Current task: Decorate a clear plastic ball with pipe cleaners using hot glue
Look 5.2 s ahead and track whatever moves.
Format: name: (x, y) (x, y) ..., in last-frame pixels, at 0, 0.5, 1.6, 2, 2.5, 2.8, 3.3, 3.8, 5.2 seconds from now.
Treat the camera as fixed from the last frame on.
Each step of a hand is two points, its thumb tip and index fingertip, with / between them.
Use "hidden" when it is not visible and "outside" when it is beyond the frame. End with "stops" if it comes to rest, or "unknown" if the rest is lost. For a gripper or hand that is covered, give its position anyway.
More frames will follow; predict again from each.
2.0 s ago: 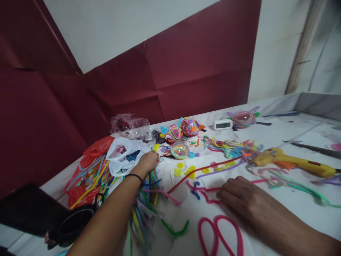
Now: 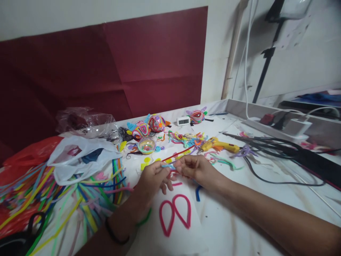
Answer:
small light blue pipe cleaner piece: (168, 166) (168, 170) (164, 176) (159, 170) (159, 169) (159, 168) (162, 172) (161, 167) hidden
short red-orange pipe cleaner piece: (174, 163) (174, 172) (174, 180) (170, 179) (171, 178) (171, 177) (172, 178) (172, 176) (180, 158)
left hand: (173, 169)/(170, 172) (173, 175)/(172, 175) (169, 175)/(167, 187) (167, 170)/(164, 183) (164, 168)/(165, 177) (164, 167)/(164, 178) (168, 170)/(168, 184) (169, 165)/(168, 177) (178, 161)/(178, 162)
right hand: (174, 172)/(176, 170) (179, 173)/(176, 174) (179, 180)/(179, 185) (180, 183)/(180, 187) (182, 187)/(181, 189) (182, 185)/(181, 188) (178, 179)/(181, 188) (179, 181)/(174, 189) (185, 162)/(186, 166)

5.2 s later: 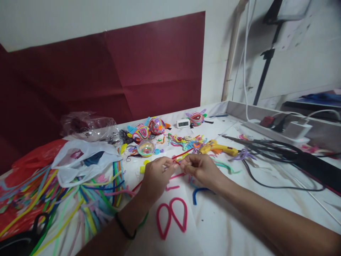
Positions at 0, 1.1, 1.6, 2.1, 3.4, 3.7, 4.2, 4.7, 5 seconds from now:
short red-orange pipe cleaner piece: (177, 162) (171, 181) (173, 175) (174, 178) (176, 179) (174, 183) (174, 176) (176, 179) (175, 175)
left hand: (175, 165)/(175, 166) (158, 170)/(163, 175) (168, 176)/(171, 172) (166, 179)/(171, 183) (172, 180)/(173, 184) (159, 170)/(162, 172) (169, 175)/(173, 179) (169, 178)/(174, 183) (171, 178)/(173, 181)
right hand: (181, 166)/(183, 170) (176, 184)/(178, 189) (173, 179)/(180, 185) (173, 183)/(178, 188) (180, 183)/(186, 193) (181, 186)/(186, 196) (177, 178)/(177, 183) (176, 186)/(178, 183) (176, 177)/(178, 179)

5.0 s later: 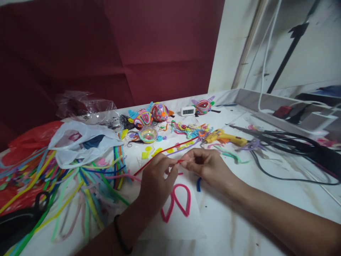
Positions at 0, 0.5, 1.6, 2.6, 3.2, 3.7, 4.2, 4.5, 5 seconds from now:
left hand: (175, 164)/(178, 167) (173, 162)/(178, 162) (173, 165)/(178, 163) (176, 171)/(182, 170) (161, 157)/(165, 155) (147, 161)/(156, 159) (154, 166)/(161, 167) (153, 167)/(160, 167) (150, 170)/(158, 165)
right hand: (181, 163)/(183, 165) (181, 171)/(180, 169) (178, 171)/(181, 171) (183, 163)/(192, 157) (205, 143)/(203, 145) (218, 152)/(218, 160) (221, 154)/(214, 159) (207, 142)/(201, 146) (162, 139)/(164, 138)

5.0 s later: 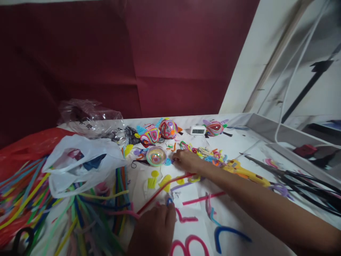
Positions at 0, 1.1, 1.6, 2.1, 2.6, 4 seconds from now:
small purple pipe cleaner coil: hidden (192, 233) (193, 231) (188, 228) (182, 215) (199, 248)
left hand: (163, 213)/(171, 204) (196, 246)/(191, 238) (188, 238)/(190, 243) (190, 234)/(189, 249) (187, 213)/(184, 219) (206, 247)/(198, 253)
right hand: (172, 163)/(173, 161) (191, 236)/(194, 248) (201, 244)/(198, 247) (211, 220)/(209, 226) (208, 196)/(206, 200) (200, 167)/(196, 169)

